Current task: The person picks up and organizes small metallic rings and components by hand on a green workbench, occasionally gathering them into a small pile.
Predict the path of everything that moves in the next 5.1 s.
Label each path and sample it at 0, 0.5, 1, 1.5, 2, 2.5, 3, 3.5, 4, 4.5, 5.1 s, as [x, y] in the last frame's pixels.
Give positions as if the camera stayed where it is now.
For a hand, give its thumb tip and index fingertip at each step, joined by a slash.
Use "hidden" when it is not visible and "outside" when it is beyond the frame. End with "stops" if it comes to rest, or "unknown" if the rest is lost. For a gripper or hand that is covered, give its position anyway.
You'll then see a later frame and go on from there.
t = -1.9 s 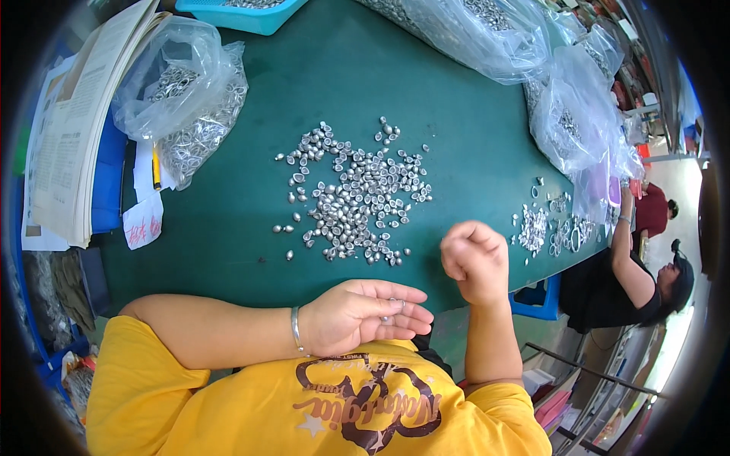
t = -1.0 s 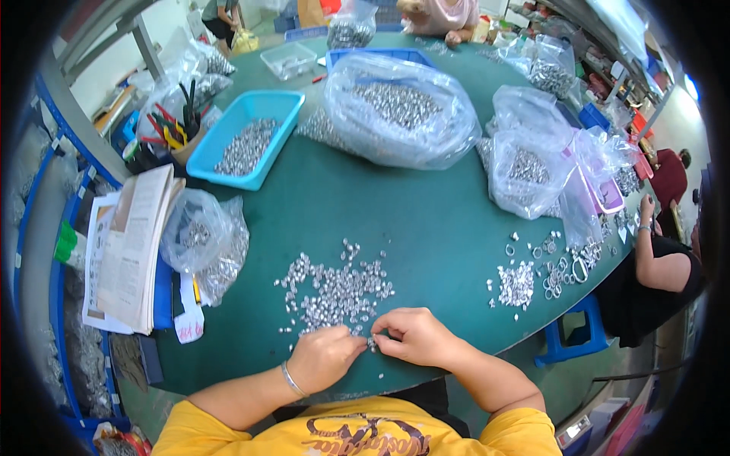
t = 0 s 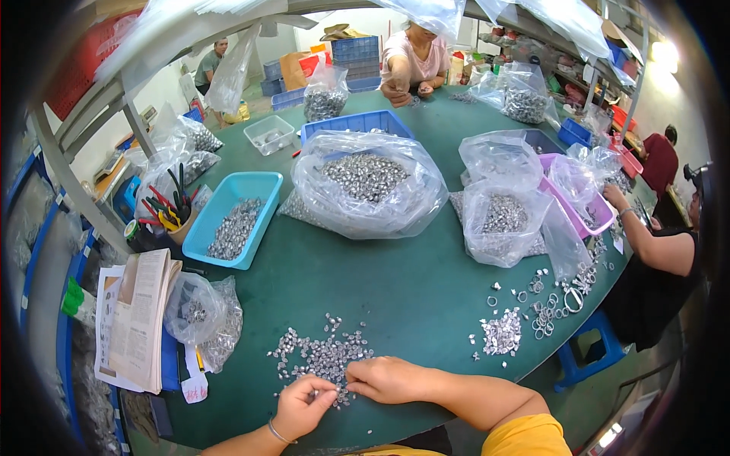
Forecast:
handful of small silver oval pieces: hidden [307, 381] [302, 381] hidden hidden hidden [326, 378] [306, 366] hidden hidden [326, 367]
handful of small silver oval pieces: hidden [361, 365] hidden hidden hidden hidden [370, 351] [374, 353] [379, 354] [373, 355] hidden
left hand: [335, 393]/[333, 388] [315, 382]/[315, 375] [299, 370]/[306, 372] [354, 390]/[352, 388] [350, 384]/[349, 379] [352, 377]/[352, 376] [323, 359]/[330, 364] [303, 356]/[305, 352] [344, 375]/[343, 371] [335, 372]/[337, 368] [325, 362]/[333, 357]
right hand: [350, 387]/[354, 382] [358, 352]/[354, 359] [366, 377]/[367, 370] [360, 375]/[360, 371] [358, 362]/[357, 361] [373, 348]/[362, 344] [372, 349]/[363, 344] [363, 361]/[358, 358] [370, 349]/[368, 351] [354, 363]/[354, 360] [351, 366]/[354, 365]

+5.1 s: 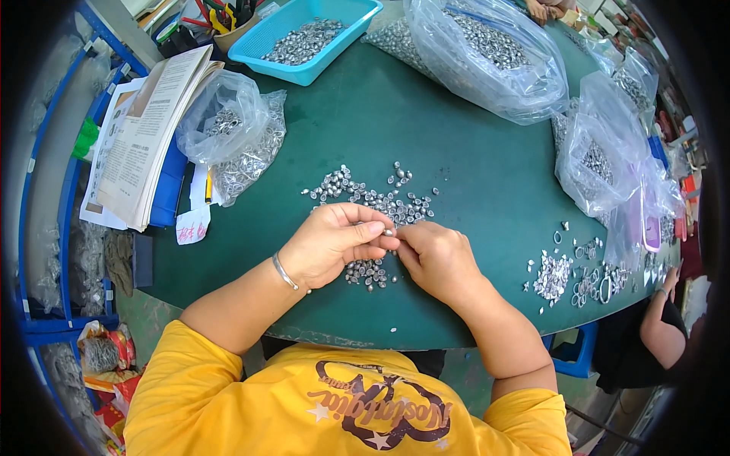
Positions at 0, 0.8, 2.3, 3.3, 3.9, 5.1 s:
handful of small silver oval pieces: [376, 231] hidden hidden hidden [324, 236] [315, 234]
left hand: [378, 224]/[388, 222] [388, 251]/[390, 245] [380, 247]/[378, 242] [367, 273]/[369, 267] [338, 209]/[347, 214] [334, 208]/[343, 209]
right hand: [401, 240]/[403, 239] [422, 231]/[421, 232] [398, 274]/[399, 266] [392, 272]/[390, 266] [388, 266]/[387, 263] [433, 196]/[424, 202]

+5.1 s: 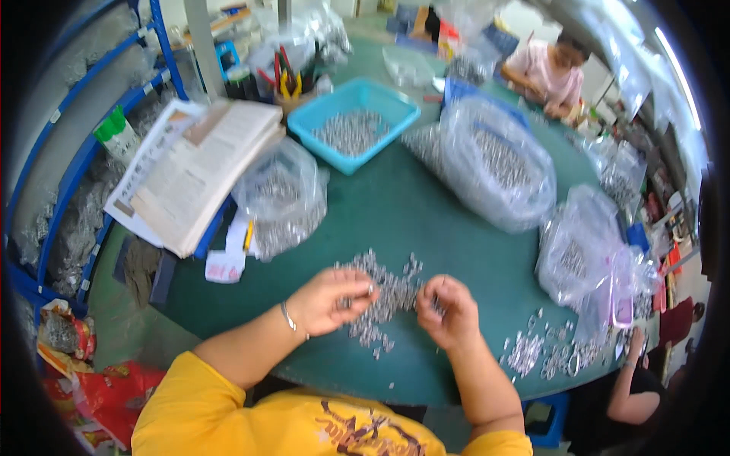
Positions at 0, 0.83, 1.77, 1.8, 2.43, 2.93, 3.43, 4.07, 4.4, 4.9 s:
handful of small silver oval pieces: [346, 301] hidden [349, 291] [349, 291] [350, 292] [350, 292] [361, 306] hidden hidden hidden
handful of small silver oval pieces: [438, 306] [435, 319] hidden hidden hidden hidden [414, 318] hidden hidden hidden
left hand: [365, 284]/[371, 286] [373, 324]/[376, 319] [359, 275]/[365, 275] [358, 273]/[365, 274] [367, 318]/[370, 314] [376, 298]/[377, 299] [387, 310]/[385, 313] [400, 333]/[390, 359] [399, 328]/[389, 354] unknown
right hand: [439, 286]/[432, 289] [423, 309]/[418, 308] [382, 324]/[385, 322] [382, 324]/[384, 322] [391, 324]/[390, 318] [402, 317]/[404, 314] [392, 318]/[390, 306] [514, 341]/[517, 336] [442, 313]/[443, 306] [432, 323]/[435, 319]

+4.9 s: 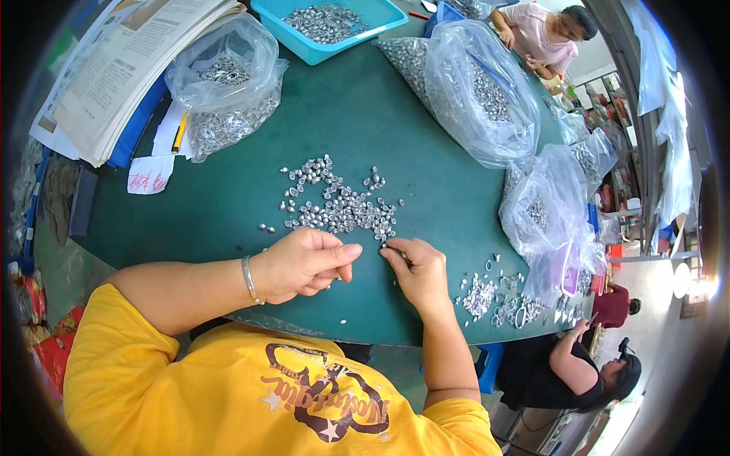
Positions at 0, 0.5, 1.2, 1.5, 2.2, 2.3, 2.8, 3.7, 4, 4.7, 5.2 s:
handful of small silver oval pieces: hidden hidden hidden [438, 245] [420, 246] hidden hidden hidden hidden [448, 213] [435, 216]
right hand: [389, 249]/[392, 244] [389, 240]/[393, 234] [420, 231]/[421, 237] [429, 230]/[426, 230] [394, 238]/[398, 233] [387, 246]/[393, 242] [401, 225]/[399, 217] [395, 233]/[395, 227] [399, 248]/[401, 241] [449, 194]/[440, 192] [433, 197]/[421, 201]

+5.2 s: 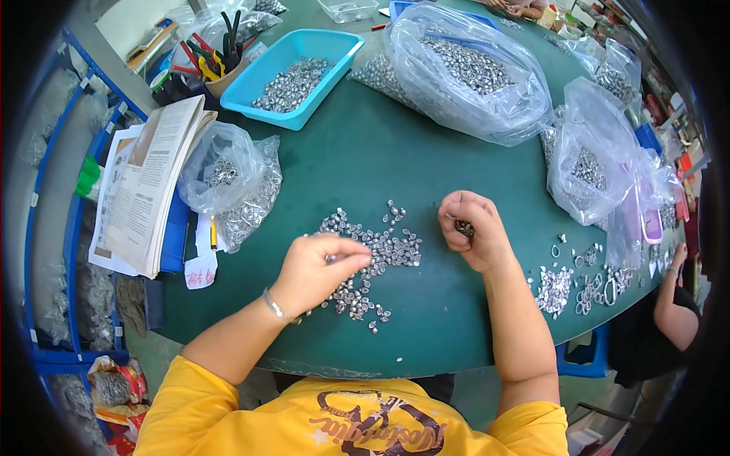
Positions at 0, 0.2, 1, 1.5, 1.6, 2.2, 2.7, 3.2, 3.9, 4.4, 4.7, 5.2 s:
handful of small silver oval pieces: [332, 258] [335, 252] [348, 227] [356, 211] [358, 207] hidden hidden hidden hidden hidden hidden hidden
handful of small silver oval pieces: [463, 227] hidden hidden hidden hidden [467, 212] [445, 214] [546, 191] [617, 174] hidden hidden hidden
left hand: [365, 261]/[366, 254] [383, 227]/[377, 220] [378, 212]/[371, 210] [368, 189]/[371, 192] [374, 187]/[376, 190] [390, 204]/[387, 202] [404, 198]/[403, 215] [480, 231]/[488, 223] [260, 234]/[271, 221] [287, 232]/[291, 222] [346, 284]/[350, 271] [328, 262]/[328, 255]
right hand: [454, 209]/[443, 217] [404, 221]/[405, 216] [397, 221]/[399, 216] [406, 215]/[406, 210] [406, 215]/[405, 212] [468, 187]/[461, 195] [417, 204]/[418, 195] [467, 205]/[450, 206] [637, 166]/[625, 152] [605, 169]/[600, 159] [440, 240]/[428, 232] [400, 224]/[395, 212]

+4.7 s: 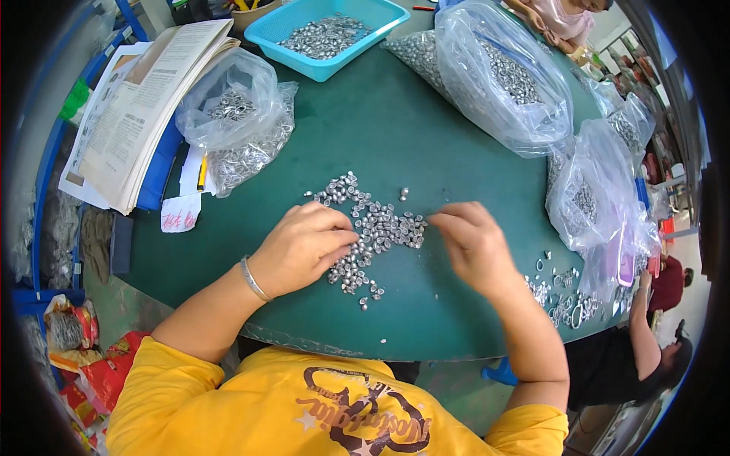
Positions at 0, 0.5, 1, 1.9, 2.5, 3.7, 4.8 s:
left hand: [345, 252]/[353, 240] [334, 225]/[337, 218] [330, 227]/[333, 220] [336, 250]/[337, 240] [323, 221]/[324, 213] [315, 223]/[326, 212] [324, 232]/[332, 221]
right hand: [448, 228]/[440, 217] [411, 204]/[409, 190] [430, 217]/[432, 210] [399, 250]/[383, 236] [393, 248]/[382, 242] [347, 287]/[332, 229] [457, 195]/[451, 188]

